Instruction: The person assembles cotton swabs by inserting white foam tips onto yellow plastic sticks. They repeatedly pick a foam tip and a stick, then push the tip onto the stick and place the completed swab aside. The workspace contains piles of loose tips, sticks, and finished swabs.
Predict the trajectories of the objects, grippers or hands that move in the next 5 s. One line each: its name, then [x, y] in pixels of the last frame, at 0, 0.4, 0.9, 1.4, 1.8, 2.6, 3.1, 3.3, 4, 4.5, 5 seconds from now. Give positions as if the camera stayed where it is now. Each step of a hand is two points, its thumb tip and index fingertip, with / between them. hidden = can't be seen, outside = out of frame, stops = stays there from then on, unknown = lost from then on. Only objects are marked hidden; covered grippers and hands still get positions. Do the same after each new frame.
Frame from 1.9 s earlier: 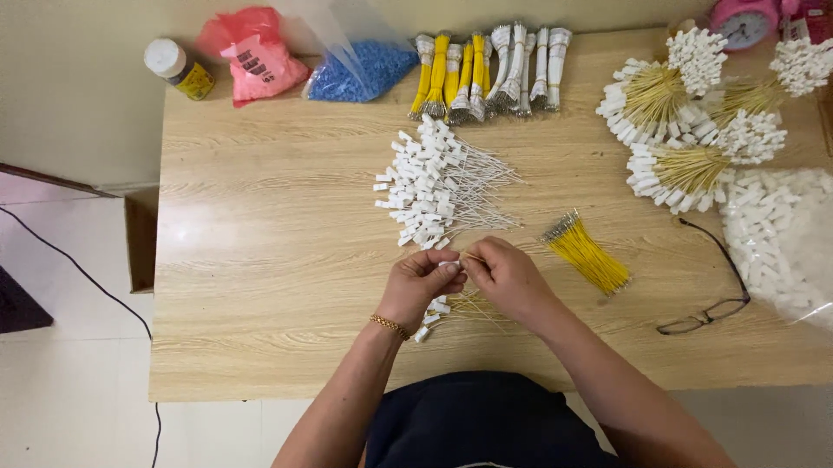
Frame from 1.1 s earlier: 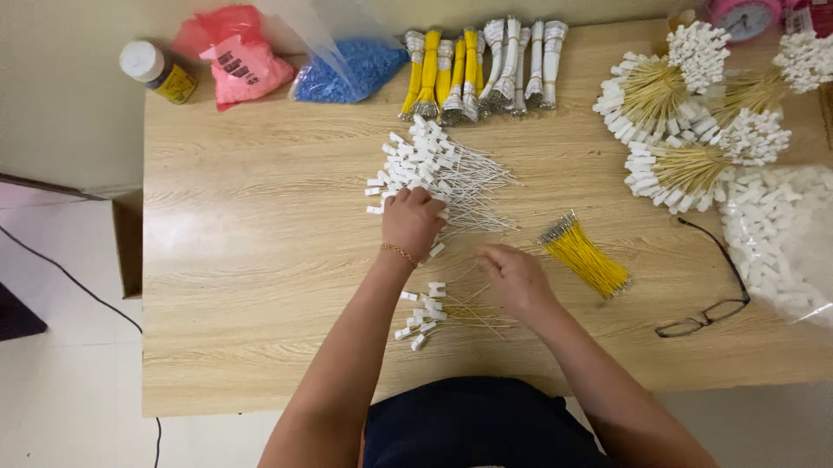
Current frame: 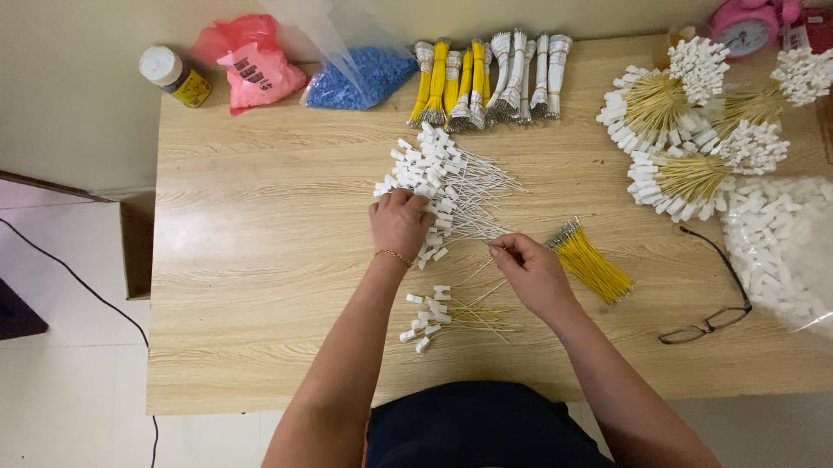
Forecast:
small white tip: hidden [423, 206] [445, 231] [452, 243] [449, 243] [438, 298] stops
thin yellow stick: [484, 266] [506, 235] [488, 239] [489, 243] [474, 246] hidden hidden hidden hidden hidden hidden
small white tip: hidden hidden hidden hidden hidden hidden hidden hidden [441, 229] [447, 242] [449, 247]
thin yellow stick: hidden hidden hidden hidden hidden hidden hidden hidden [536, 225] [478, 243] [474, 244]
left hand: [429, 215]/[425, 204] [430, 211]/[426, 199] [437, 236]/[441, 223] [442, 242]/[446, 229] [439, 242]/[443, 229] [427, 262]/[425, 259] [427, 258]/[423, 249] [430, 246]/[425, 237] [439, 237]/[442, 223] [438, 241]/[445, 233] [438, 236]/[448, 242]
right hand: [495, 252]/[493, 247] [494, 231]/[494, 226] [473, 239]/[476, 236] [475, 246]/[474, 241] [473, 246]/[470, 245] [453, 294]/[457, 289] [576, 244]/[588, 242] [576, 241]/[585, 242] [527, 223]/[527, 220] [480, 243]/[480, 244] [473, 244]/[474, 246]

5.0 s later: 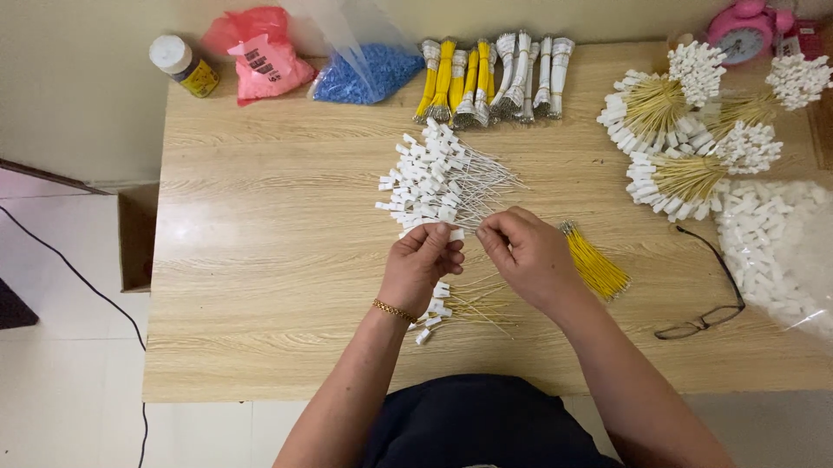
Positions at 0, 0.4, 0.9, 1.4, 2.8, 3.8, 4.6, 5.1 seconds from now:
small bunch of yellow sticks: hidden hidden hidden hidden [573, 239] [612, 219] [524, 229] [514, 225]
small white tip: [456, 235] [458, 238] [456, 241] [463, 244] [444, 291] stops
left hand: [445, 225]/[454, 231] [448, 226]/[454, 237] [446, 228]/[459, 236] [451, 230]/[465, 239] [445, 280]/[439, 278] [414, 242]/[414, 232] [444, 227]/[440, 209] [446, 218]/[442, 213]
right hand: [481, 230]/[482, 233] [480, 234]/[479, 237] [490, 236]/[492, 242] [490, 236]/[491, 245] [560, 241]/[579, 228] [597, 217]/[600, 218] [505, 236]/[507, 235] [496, 233]/[495, 229]

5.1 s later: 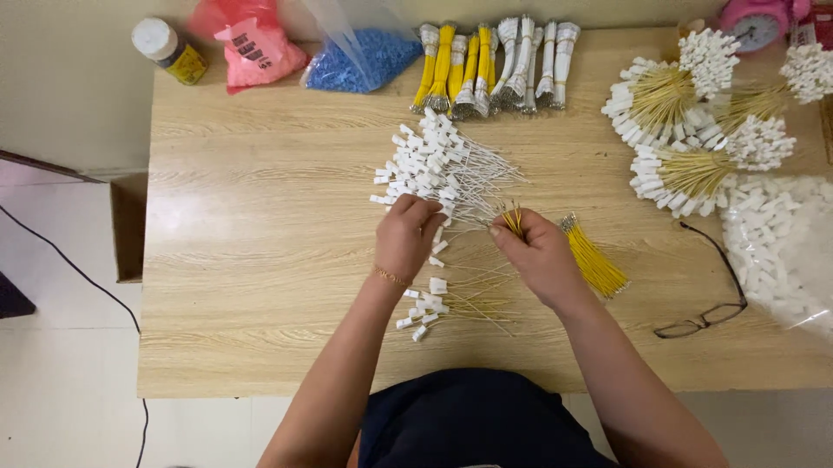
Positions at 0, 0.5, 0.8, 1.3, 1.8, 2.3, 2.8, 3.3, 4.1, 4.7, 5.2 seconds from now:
small bunch of yellow sticks: [514, 224] [498, 236] [494, 239] [497, 236] [497, 238] [487, 236] [491, 244] [502, 237] [499, 235] [495, 241] [489, 236]
small white tip: hidden [453, 242] [457, 242] [457, 238] [458, 238] [458, 246] [437, 282] hidden hidden hidden hidden
left hand: [444, 214]/[440, 208] [463, 239]/[462, 237] [461, 237]/[460, 238] [450, 240]/[456, 222] [447, 238]/[454, 225] [452, 244]/[457, 233] [431, 275]/[430, 266] [446, 251]/[436, 244] [458, 241]/[461, 241] [451, 237]/[453, 228] [452, 239]/[454, 231]
right hand: [495, 232]/[494, 228] [479, 242]/[480, 243] [479, 250]/[481, 244] [484, 245]/[487, 241] [479, 246]/[485, 242] [480, 247]/[482, 248] [481, 249]/[483, 257] [486, 242]/[486, 239] [479, 240]/[480, 239] [479, 246]/[481, 246] [477, 248]/[480, 251]

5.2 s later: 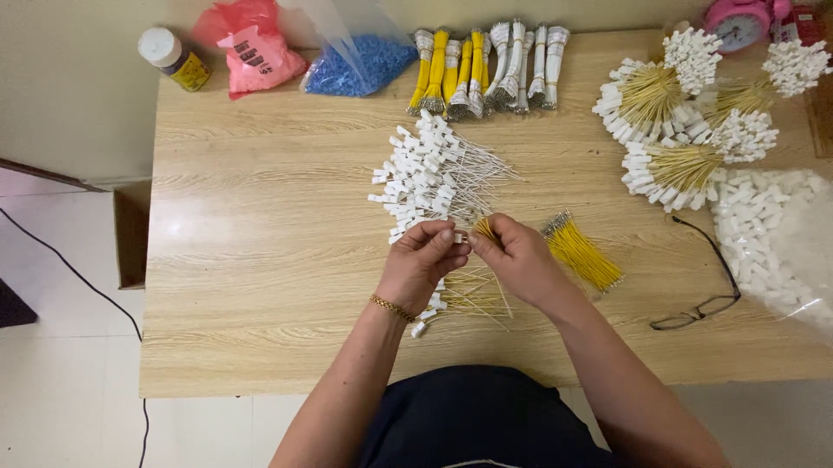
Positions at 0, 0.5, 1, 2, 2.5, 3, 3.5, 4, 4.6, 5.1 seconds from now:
bunch of white-tipped yellow sticks: [445, 299] [445, 299] [440, 303] [245, 243] stops
small bunch of yellow sticks: [485, 229] [476, 247] [487, 241] [517, 235] [495, 235] [474, 245] [482, 247] [478, 249] [474, 256] [469, 257]
small white tip: [459, 238] [436, 267] hidden hidden hidden hidden hidden hidden hidden hidden
small white tip: hidden hidden hidden hidden [398, 239] [446, 249] [442, 252] [440, 253] [441, 262] [444, 266]
left hand: [450, 233]/[452, 226] [449, 260]/[444, 254] [460, 322]/[468, 280] [275, 236]/[251, 219] [406, 244]/[397, 232] [447, 250]/[447, 243] [439, 253]/[442, 243] [445, 257]/[439, 239] [447, 265]/[439, 247] [452, 269]/[445, 251]
right hand: [474, 240]/[477, 244] [471, 255]/[483, 260] [485, 246]/[487, 255] [514, 240]/[510, 242] [489, 242]/[484, 233] [464, 254]/[463, 252] [469, 254]/[469, 248] [468, 256]/[471, 252] [463, 268]/[465, 264] [463, 266]/[464, 266]

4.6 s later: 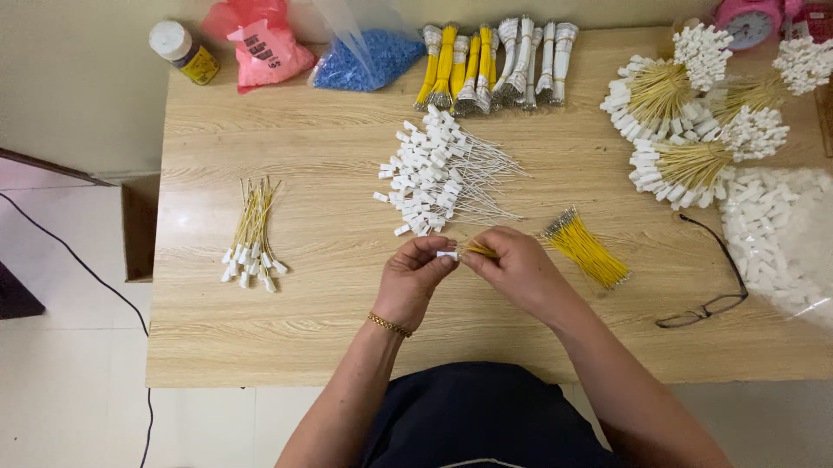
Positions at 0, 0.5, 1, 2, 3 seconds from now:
small bunch of yellow sticks: [480, 248] [474, 250] [509, 217] [496, 212] [490, 216]
small white tip: [446, 255] [450, 259] [421, 274] hidden hidden
left hand: [452, 258]/[445, 240] [457, 263]/[451, 244] [436, 274]/[432, 261] [456, 228]/[456, 214] [448, 219]/[451, 210]
right hand: [469, 260]/[471, 256] [469, 259]/[470, 259] [510, 222]/[503, 220] [483, 221]/[482, 222] [479, 224]/[477, 222]

